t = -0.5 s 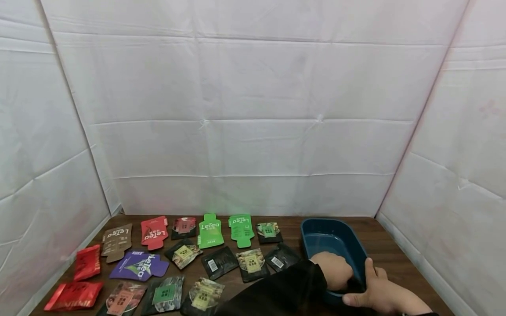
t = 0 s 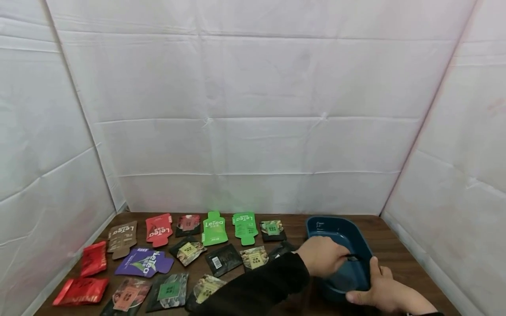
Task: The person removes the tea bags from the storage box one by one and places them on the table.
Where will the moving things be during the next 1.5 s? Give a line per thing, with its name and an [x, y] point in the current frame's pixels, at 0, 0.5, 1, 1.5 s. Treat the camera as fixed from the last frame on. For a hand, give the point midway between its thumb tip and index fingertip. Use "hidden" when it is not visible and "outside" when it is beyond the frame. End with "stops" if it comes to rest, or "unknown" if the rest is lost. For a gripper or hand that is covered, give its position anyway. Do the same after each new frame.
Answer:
black tea bag: [351, 257] [286, 232] [267, 283] hidden
left hand: [345, 257] [287, 236] [266, 286] unknown

